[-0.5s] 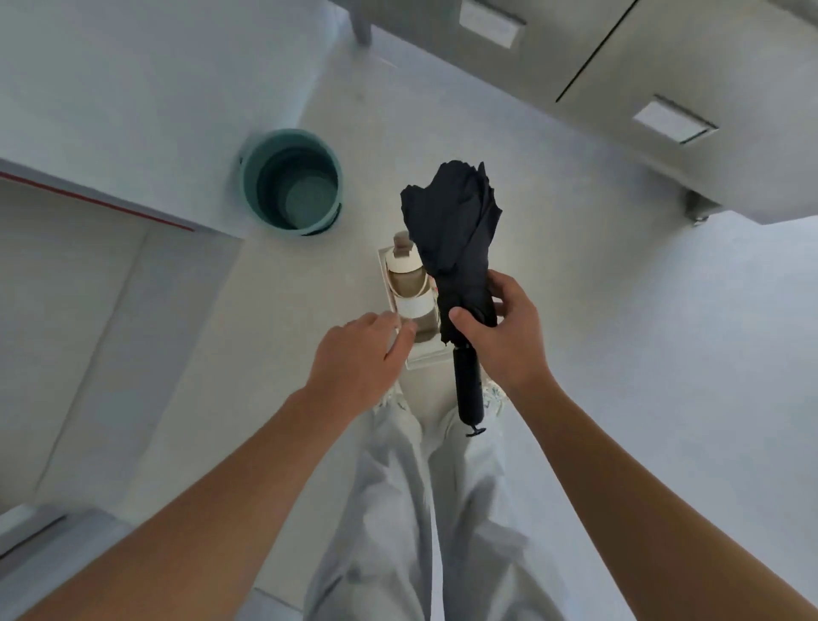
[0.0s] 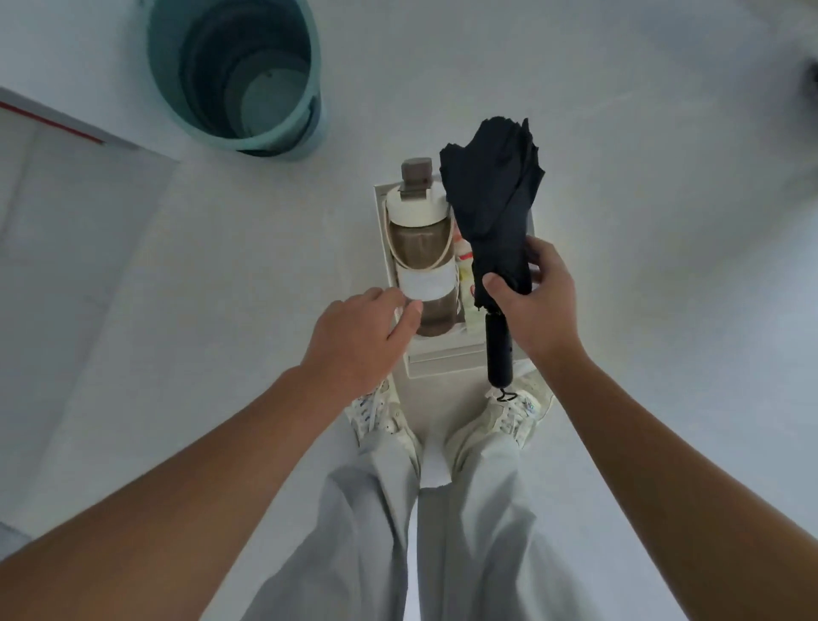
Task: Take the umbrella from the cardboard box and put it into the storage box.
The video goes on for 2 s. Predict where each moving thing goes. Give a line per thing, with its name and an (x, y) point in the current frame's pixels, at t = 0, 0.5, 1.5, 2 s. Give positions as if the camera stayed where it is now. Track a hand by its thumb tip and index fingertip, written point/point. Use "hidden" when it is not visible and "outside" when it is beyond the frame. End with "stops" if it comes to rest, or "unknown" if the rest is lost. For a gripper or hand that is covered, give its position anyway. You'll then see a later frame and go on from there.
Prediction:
black folded umbrella: (497, 243) (487, 232) (494, 265) (485, 284)
left hand: (414, 302)/(406, 307) (416, 296)/(410, 304) (438, 298)/(428, 308) (441, 289)/(430, 305)
right hand: (488, 277)/(511, 240) (479, 267)/(496, 239) (488, 277)/(499, 275) (488, 294)/(488, 291)

